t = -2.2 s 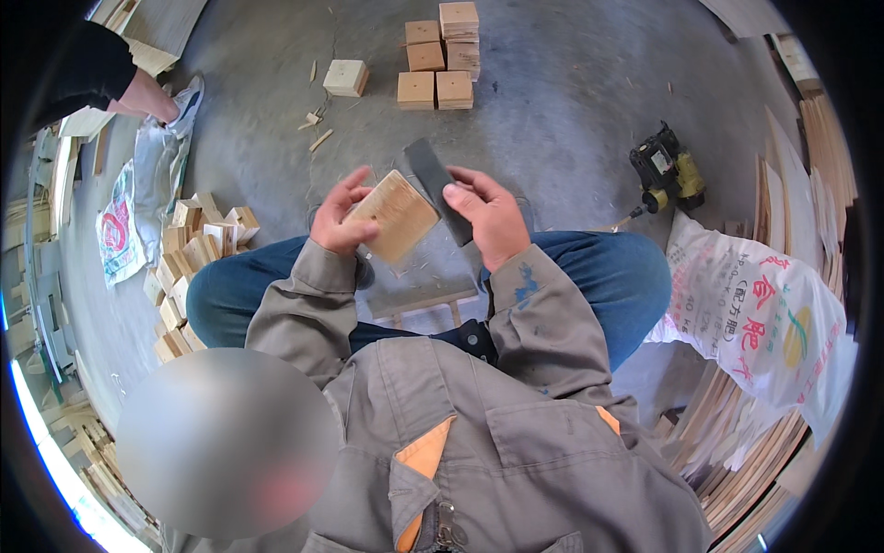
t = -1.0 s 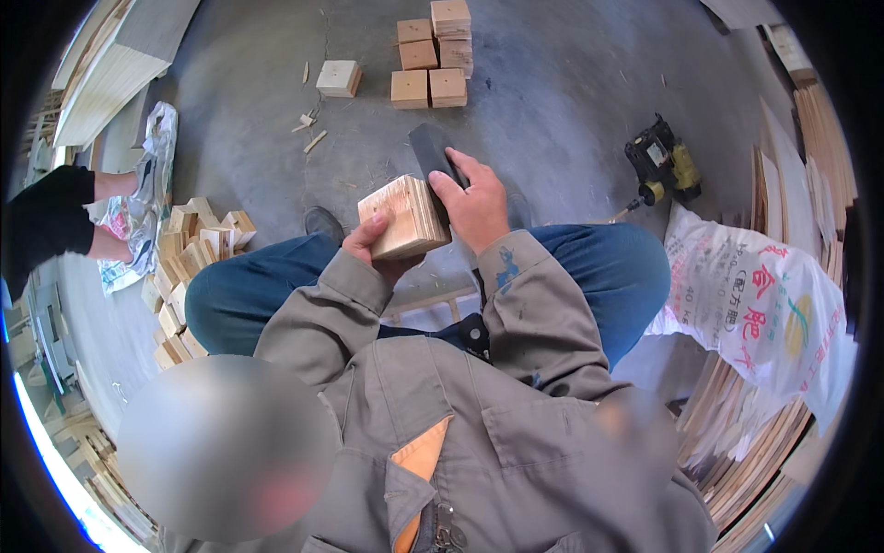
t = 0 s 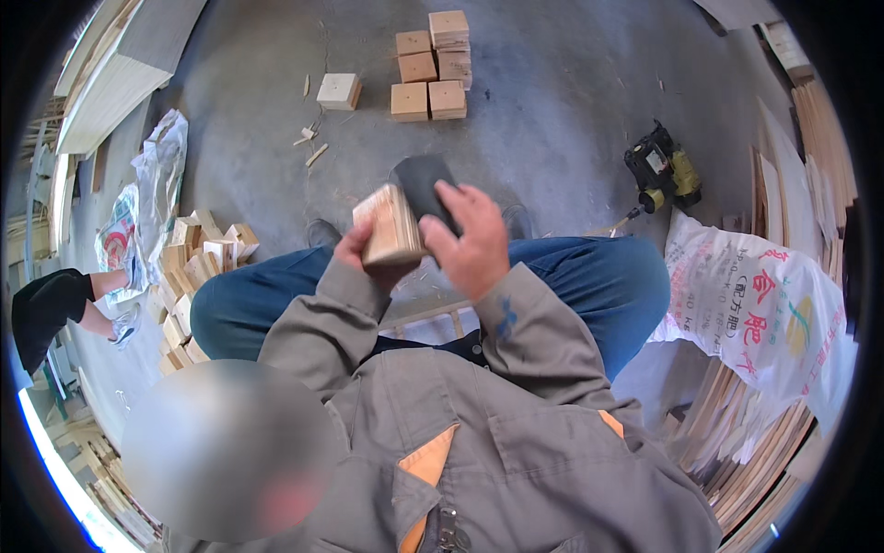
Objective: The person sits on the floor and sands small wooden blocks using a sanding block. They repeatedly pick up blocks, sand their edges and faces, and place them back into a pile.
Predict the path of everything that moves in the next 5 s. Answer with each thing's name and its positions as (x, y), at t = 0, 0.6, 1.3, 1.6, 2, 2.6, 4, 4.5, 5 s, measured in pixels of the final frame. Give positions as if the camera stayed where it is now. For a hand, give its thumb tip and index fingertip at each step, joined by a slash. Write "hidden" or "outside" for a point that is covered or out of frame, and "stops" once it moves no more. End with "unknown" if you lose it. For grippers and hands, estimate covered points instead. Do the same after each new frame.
dark gray sanding block: (428, 196) (402, 233) (453, 177) (487, 178) (425, 211) (469, 180) (461, 200) (484, 202) (474, 204)
tan plywood block: (388, 225) (370, 214) (408, 238) (398, 239) (399, 240) (382, 227) (196, 431) (197, 407) (211, 403)
left hand: (360, 217)/(396, 200) (354, 213)/(391, 200) (366, 231)/(402, 205) (392, 243)/(391, 191) (426, 259)/(390, 201) (396, 250)/(354, 196) (195, 418)/(199, 413) (199, 406)/(204, 399) (209, 409)/(218, 406)
right hand: (426, 228)/(439, 187) (409, 265)/(417, 219) (448, 208)/(464, 173) (485, 185)/(501, 164) (434, 241)/(446, 196) (465, 196)/(487, 165) (462, 193)/(477, 171) (478, 200)/(494, 178) (469, 201)/(487, 177)

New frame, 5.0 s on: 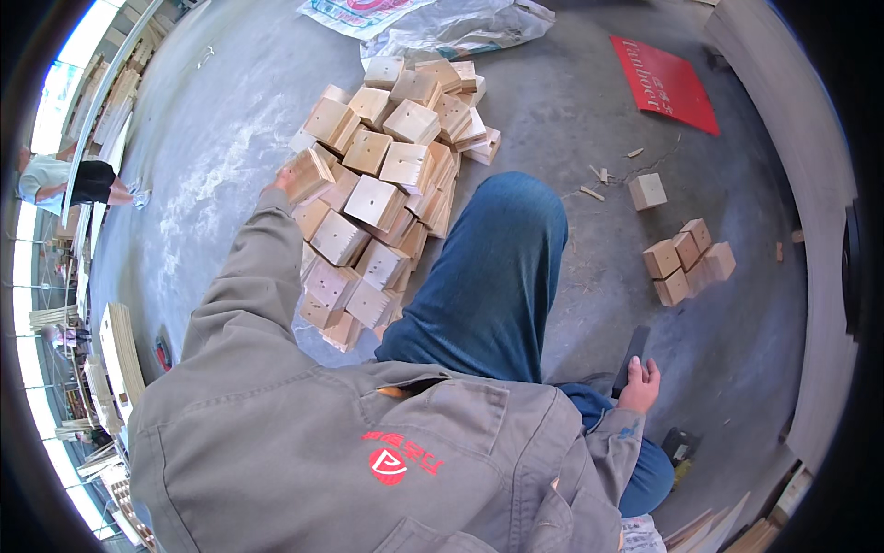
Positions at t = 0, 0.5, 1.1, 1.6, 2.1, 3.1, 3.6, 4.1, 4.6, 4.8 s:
dark gray sanding block: (630, 361) (641, 350) (687, 417) (688, 417) (676, 395) (672, 399) (672, 388) (660, 375) (669, 375) (658, 365)
tan plywood block: (307, 176) (343, 193) stops
pale-faced plywood block: (646, 191) (646, 191) (646, 191) (646, 191) (646, 191) (621, 217) (661, 323) (623, 337) (619, 338) (616, 326)
left hand: (282, 168)/(287, 175) (261, 151)/(254, 144) (563, 78)/(569, 47) (640, 208)/(652, 164) (635, 207)/(632, 163) (616, 210)/(603, 216) (649, 321)/(651, 300) (618, 334)/(616, 316) (615, 332)/(613, 310) (614, 321)/(604, 281)
right hand: (636, 360)/(648, 359) (639, 358)/(653, 357) (690, 434)/(695, 414) (694, 432)/(688, 414) (689, 402)/(668, 397) (679, 411)/(670, 399) (668, 394)/(675, 388) (635, 388)/(670, 383) (652, 373)/(676, 372) (645, 372)/(670, 367)

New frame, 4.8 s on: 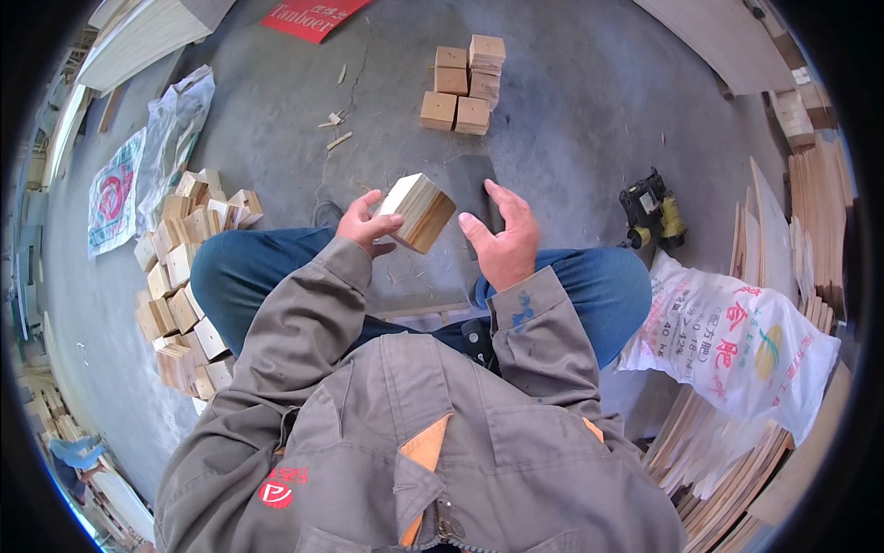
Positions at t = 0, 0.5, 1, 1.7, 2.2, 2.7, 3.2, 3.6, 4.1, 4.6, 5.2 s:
dark gray sanding block: (474, 198) (453, 210) (457, 217) (469, 209) (462, 218) (467, 199) (453, 204) (446, 200) (439, 206) (455, 199) (469, 210)
pale-faced plywood block: (417, 213) (411, 218) (399, 213) (405, 209) (401, 209) (417, 204) (410, 214) (397, 207) (386, 201) (387, 201) (405, 200)
left hand: (398, 218)/(379, 195) (382, 206)/(385, 191) (387, 202)/(389, 187) (373, 197)/(401, 188) (360, 196)/(401, 184) (376, 191)/(400, 187) (402, 210)/(403, 198) (393, 200)/(377, 189) (384, 193)/(364, 189) (373, 191)/(370, 187) (379, 194)/(399, 185)
right hand: (468, 218)/(491, 184) (456, 222)/(464, 192) (457, 219)/(466, 197) (468, 209)/(477, 191) (462, 219)/(474, 200) (480, 198)/(471, 183) (454, 213)/(466, 189) (446, 221)/(465, 184) (443, 237)/(452, 200) (455, 228)/(469, 194) (463, 219)/(481, 196)

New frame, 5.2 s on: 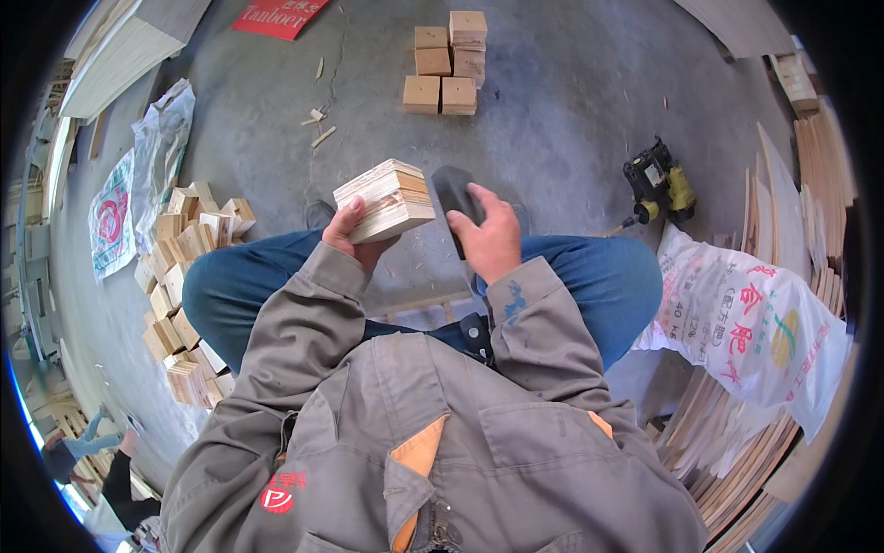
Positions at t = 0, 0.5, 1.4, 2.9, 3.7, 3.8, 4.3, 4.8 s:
dark gray sanding block: (456, 203) (454, 204) (433, 189) (473, 256) (477, 201) (486, 206) (483, 227) (475, 205)
pale-faced plywood block: (385, 200) (378, 200) (383, 222) (413, 230) (429, 235) (425, 226) (429, 238) (380, 212)
left hand: (355, 198)/(380, 183) (340, 199)/(373, 179) (368, 220)/(385, 183) (420, 267)/(407, 195) (428, 280)/(413, 202) (422, 277)/(398, 186) (421, 283)/(413, 207) (357, 228)/(364, 169)
right hand: (450, 214)/(468, 186) (450, 218)/(467, 189) (440, 208)/(455, 169) (473, 264)/(488, 229) (472, 203)/(482, 182) (484, 195)/(487, 182) (488, 222)/(486, 206) (487, 197)/(487, 187)

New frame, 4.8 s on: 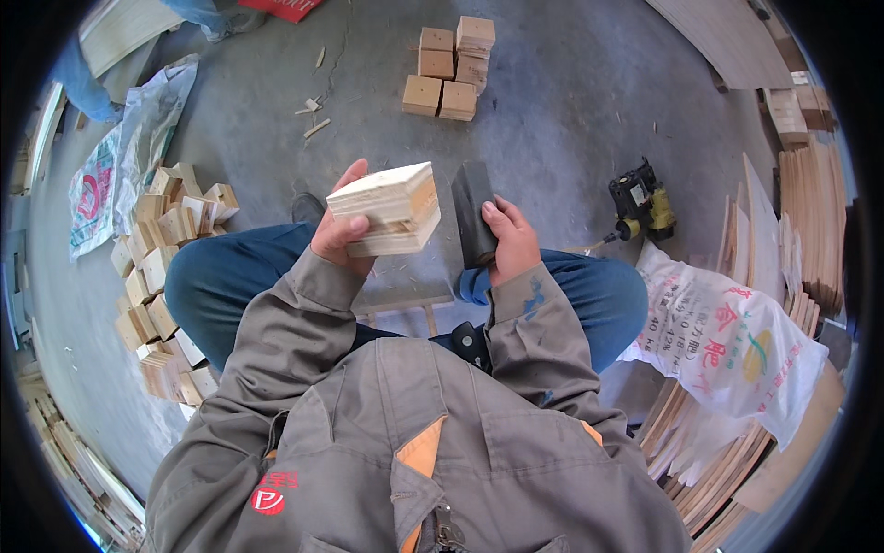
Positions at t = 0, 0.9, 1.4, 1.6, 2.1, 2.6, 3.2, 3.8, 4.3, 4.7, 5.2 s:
dark gray sanding block: (474, 212) (461, 204) (471, 211) (453, 201) (464, 211) (459, 221) (437, 220) (511, 191) (525, 204) (529, 195) (529, 178)
pale-faced plywood block: (385, 210) (414, 223) (368, 180) (398, 189) (210, 182) (129, 296) (156, 328) hidden hidden hidden hidden
left hand: (363, 224)/(371, 164) (392, 225)/(390, 188) (358, 196)/(362, 174) (393, 194)/(375, 187) (223, 181)/(223, 158) (135, 302)/(115, 300) (169, 338)/(143, 332) (131, 249)/(108, 238) (325, 54)/(329, 6) (444, 43)/(454, 7) (460, 44)/(470, 15)
right hand: (488, 204)/(486, 194) (471, 211)/(468, 186) (464, 211)/(479, 195) (469, 200)/(469, 187) (475, 192)/(472, 187) (446, 210)/(460, 199) (433, 220)/(447, 206) (523, 201)/(522, 179) (536, 213)/(532, 195) (543, 200)/(529, 196) (541, 179)/(527, 183)

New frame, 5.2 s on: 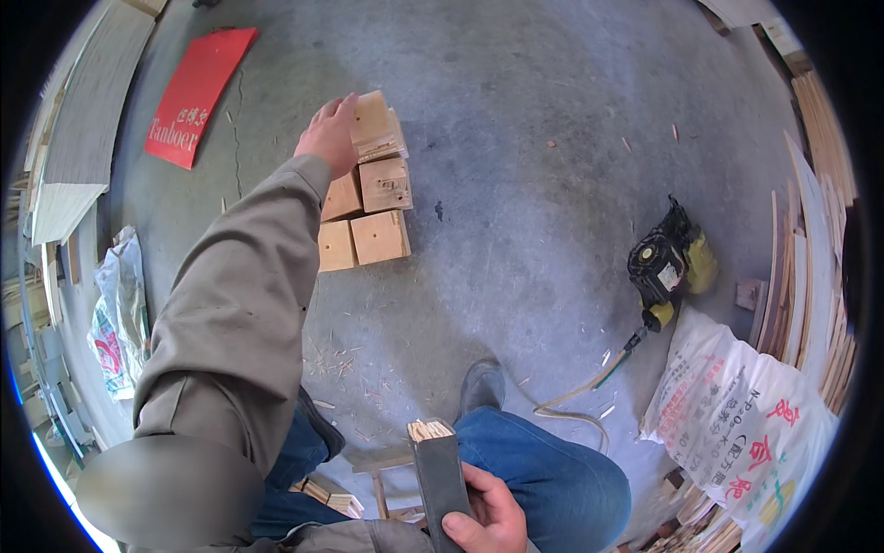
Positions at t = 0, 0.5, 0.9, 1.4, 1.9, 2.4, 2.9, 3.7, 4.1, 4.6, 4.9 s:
dark gray sanding block: (442, 487) (417, 502) (405, 502) (400, 479) (402, 470) (412, 468) (382, 485) (352, 468) (351, 470) (349, 480) (356, 468)
tan plywood block: (370, 123) (321, 186) (317, 365) (343, 500) (345, 489) (351, 490) (332, 479) (340, 495) (344, 495) (333, 489) (344, 489)
left hand: (355, 148)/(353, 93) (311, 201)/(297, 187) (306, 384)/(298, 349) (333, 520)/(294, 454) (329, 505)/(305, 445) (346, 511)/(326, 454) (352, 497)/(297, 460) (359, 507)/(307, 478) (362, 511)/(313, 476) (355, 507)/(305, 469) (362, 506)/(310, 467)
right hand: (444, 517)/(454, 463) (421, 533)/(429, 477) (408, 523)/(421, 479) (392, 479)/(396, 451) (384, 462)/(385, 443) (400, 451)/(390, 441) (371, 492)/(381, 460) (359, 489)/(366, 464) (359, 489)/(363, 465) (361, 498)/(362, 476) (363, 488)/(367, 464)

